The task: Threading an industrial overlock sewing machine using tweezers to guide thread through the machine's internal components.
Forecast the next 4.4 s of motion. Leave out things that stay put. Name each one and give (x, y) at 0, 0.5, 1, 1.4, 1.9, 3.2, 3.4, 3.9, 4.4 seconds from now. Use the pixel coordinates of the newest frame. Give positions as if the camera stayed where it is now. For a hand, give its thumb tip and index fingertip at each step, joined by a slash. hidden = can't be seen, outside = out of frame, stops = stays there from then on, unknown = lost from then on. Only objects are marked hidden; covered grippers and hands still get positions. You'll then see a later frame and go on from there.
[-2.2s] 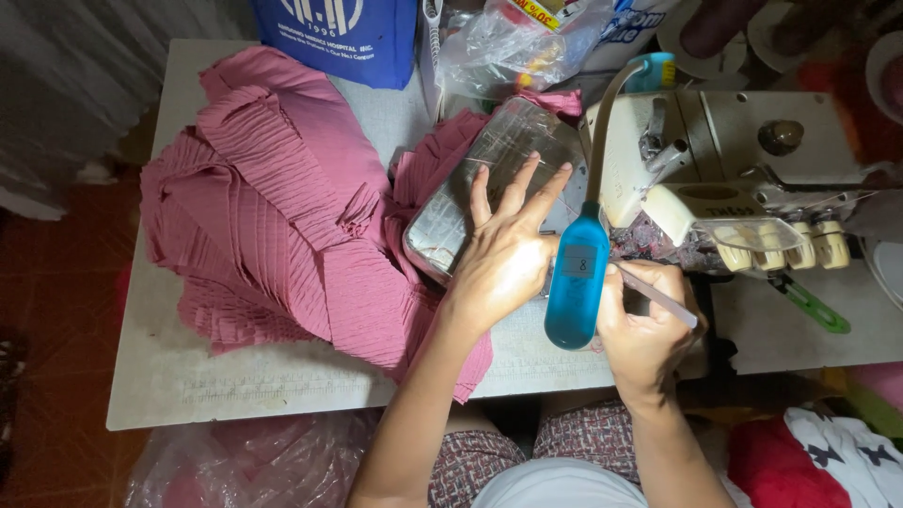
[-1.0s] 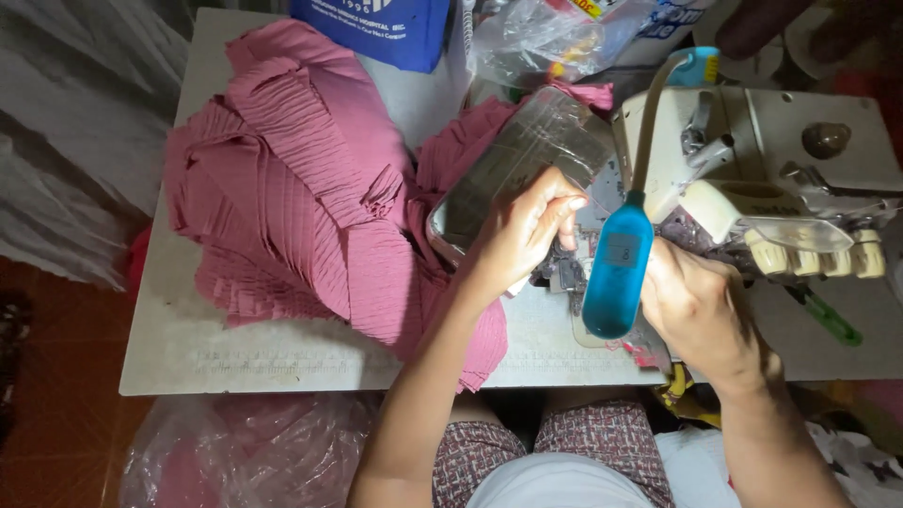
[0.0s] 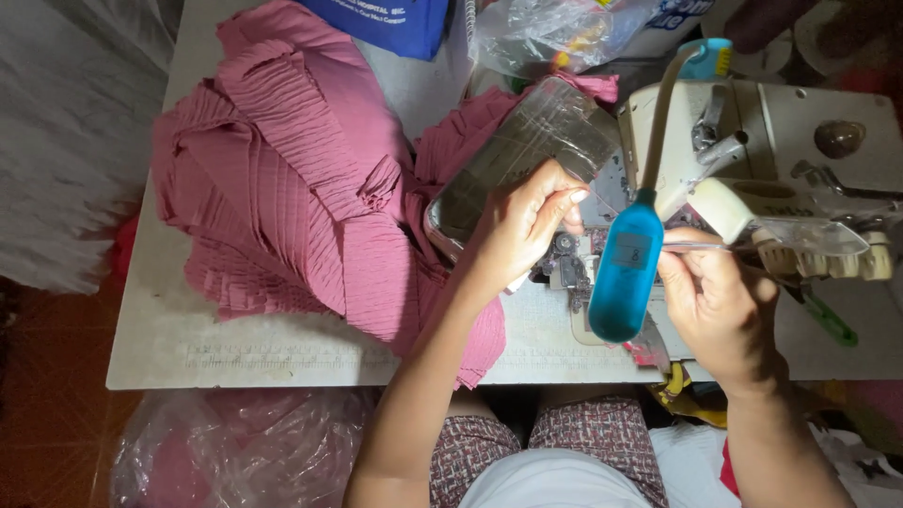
metal tweezers: (691, 246) (714, 248) (685, 269) (731, 301) hidden hidden hidden (697, 246) hidden
right hand: (663, 249)/(680, 247) (642, 262)/(656, 272) (652, 262)/(659, 257) (707, 286)/(731, 285) (667, 242)/(654, 231) (642, 266)/(620, 259) (646, 266)/(616, 271) (676, 238)/(680, 239) (641, 256)/(626, 242)

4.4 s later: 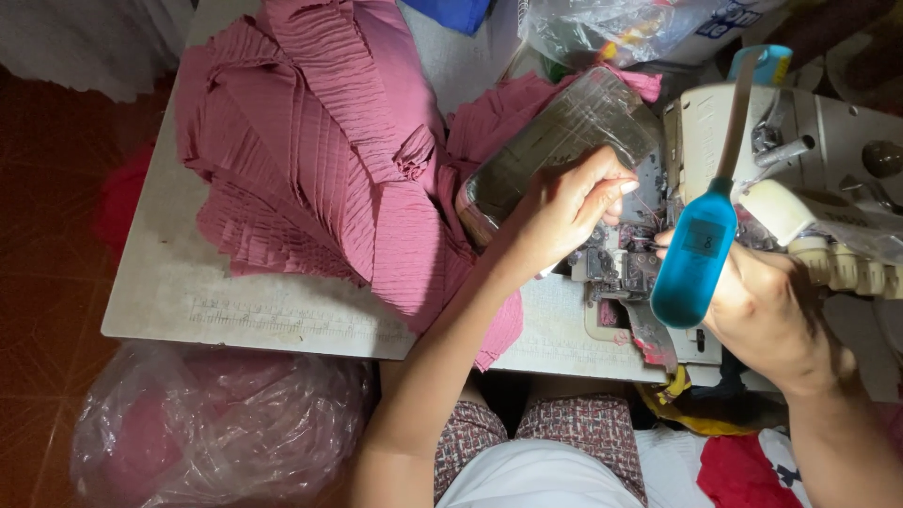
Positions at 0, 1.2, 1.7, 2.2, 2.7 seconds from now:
metal tweezers: hidden (735, 287) (802, 360) (710, 295) (695, 295)
left hand: (627, 187)/(612, 201) (625, 185)/(626, 193) (618, 184)/(621, 185) (601, 162)/(596, 170) (594, 157)/(589, 159)
right hand: (682, 254)/(671, 237) (712, 277)/(716, 260) (763, 347)/(773, 339) (690, 282)/(693, 268) (686, 289)/(685, 277)

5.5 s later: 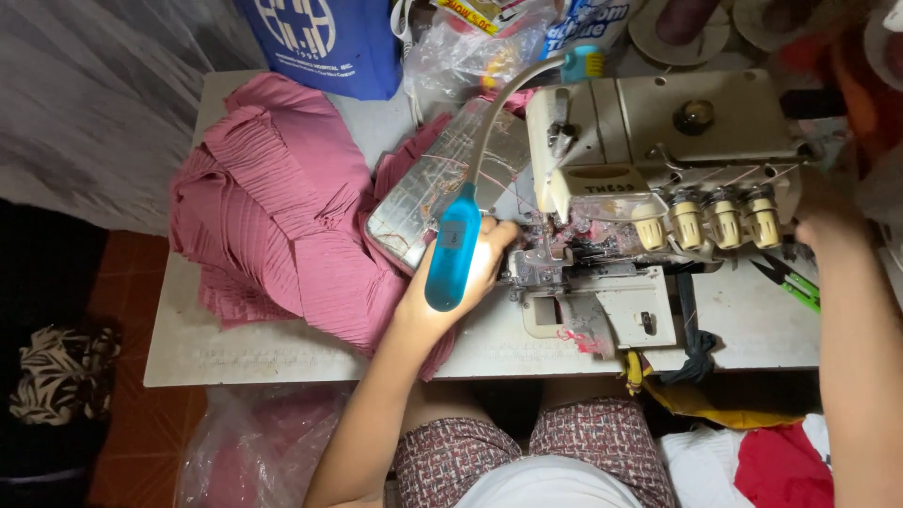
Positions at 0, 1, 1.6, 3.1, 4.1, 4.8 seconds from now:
metal tweezers: hidden (852, 332) (634, 275) (640, 309) (617, 295) (652, 292)
thin pink sewing thread: hidden hidden hidden (589, 289) (547, 326) (554, 316)
left hand: (475, 262)/(510, 246) (495, 250)/(530, 242) (519, 245)/(511, 258) (645, 415)/(657, 400) (560, 368)/(559, 371) (571, 376)/(568, 371)
right hand: (801, 203)/(799, 187) outside/(876, 297) (622, 279)/(625, 276) (596, 316)/(587, 315) (608, 286)/(601, 278) (652, 293)/(649, 279)

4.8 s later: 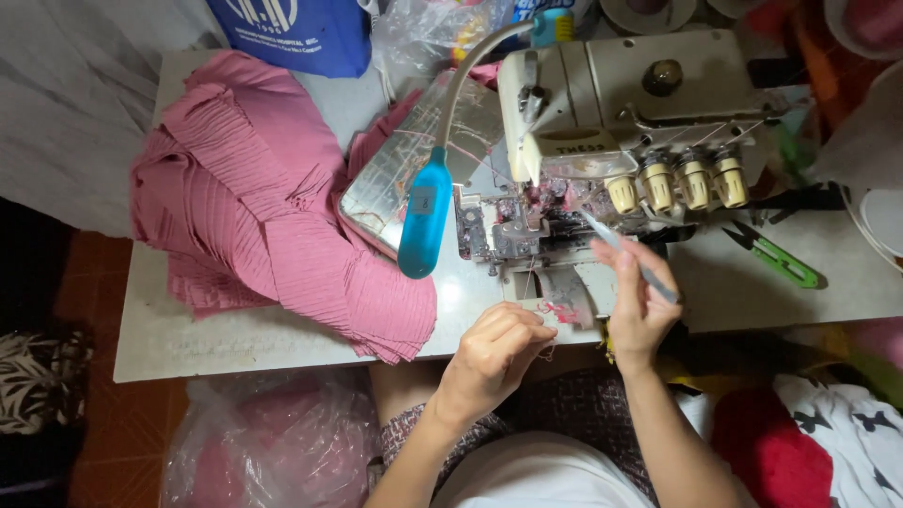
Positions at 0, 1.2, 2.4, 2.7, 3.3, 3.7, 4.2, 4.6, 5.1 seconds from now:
metal tweezers: (628, 255) (593, 257) (608, 288) (639, 312) (625, 256) (631, 255) (640, 263) (607, 259) (610, 266)
thin pink sewing thread: (532, 282) (557, 278) (567, 267) (569, 256) hidden hidden hidden hidden hidden
left hand: (551, 340)/(547, 336) (557, 335)/(560, 335) (654, 387)/(653, 371) (592, 328)/(615, 294) (615, 336)/(626, 327) (615, 335)/(617, 328) (615, 336)/(616, 336) (605, 343)/(600, 349) (593, 347)/(593, 347)
right hand: (628, 257)/(624, 243) (593, 261)/(588, 250) (579, 298)/(558, 297) (613, 317)/(607, 324) (642, 256)/(621, 247) (637, 252)/(612, 242) (641, 268)/(626, 249) (592, 262)/(599, 238) (604, 269)/(607, 249)

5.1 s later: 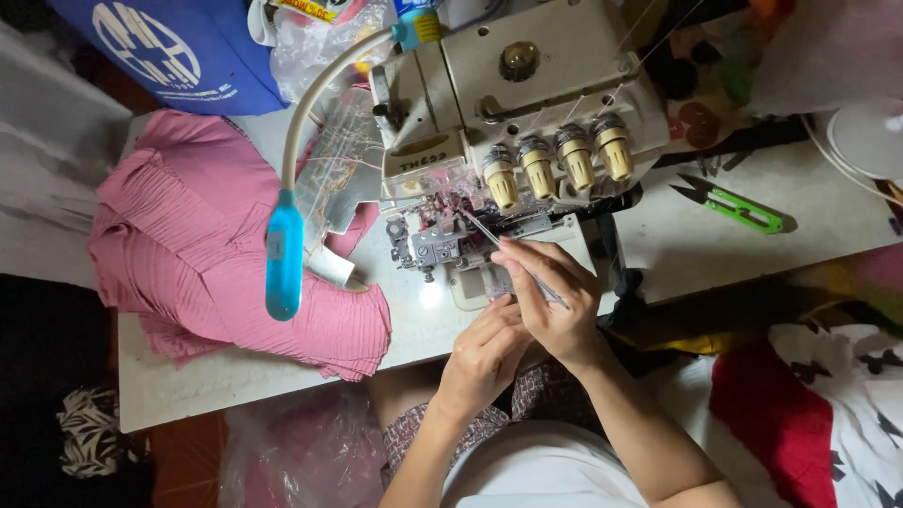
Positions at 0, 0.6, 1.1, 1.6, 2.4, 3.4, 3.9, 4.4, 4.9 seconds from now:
metal tweezers: (514, 257) (531, 266) (600, 315) (628, 257) (586, 320) (497, 307) (439, 299) (541, 285) (602, 289)
blue gooseneck lamp: (284, 260) (284, 260) (284, 260) (284, 260) (284, 260) (284, 260) (378, 210) (387, 215) (387, 215)
thin pink sewing thread: hidden hidden (485, 276) (477, 277) (478, 253) (472, 242) (476, 260) (480, 281) (504, 310)
left hand: (531, 336)/(529, 336) (533, 336)/(531, 334) (519, 324)/(523, 310) (535, 357)/(536, 350) (524, 318)/(530, 289) (515, 308)/(508, 291) (492, 299)/(516, 292) (521, 372)/(538, 365) (489, 321)/(488, 319)
right hand: (511, 260)/(504, 241) (529, 264)/(518, 248) (585, 321)/(573, 314) (620, 244)/(589, 258) (559, 335)/(553, 334) (421, 334)/(380, 290) (488, 280)/(388, 213) (493, 301)/(483, 298) (533, 293)/(527, 296)

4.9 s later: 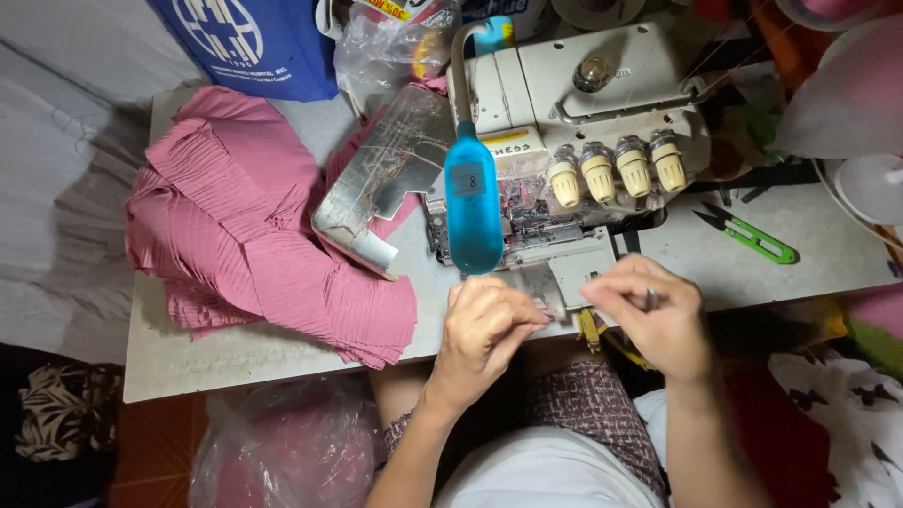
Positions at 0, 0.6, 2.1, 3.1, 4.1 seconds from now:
metal tweezers: (649, 299) (612, 279) (650, 296) (619, 288) (621, 282)
thin pink sewing thread: (553, 310) (556, 300) (536, 284) (548, 255) (539, 258)
left hand: (540, 319)/(540, 317) (544, 289)/(546, 278) (536, 289)/(534, 302) (543, 256)/(548, 257) (528, 273)/(536, 255)
right hand: (580, 298)/(575, 300) (588, 258)/(557, 293) (755, 279)/(633, 284) (601, 285)/(606, 262) (597, 272)/(606, 266)

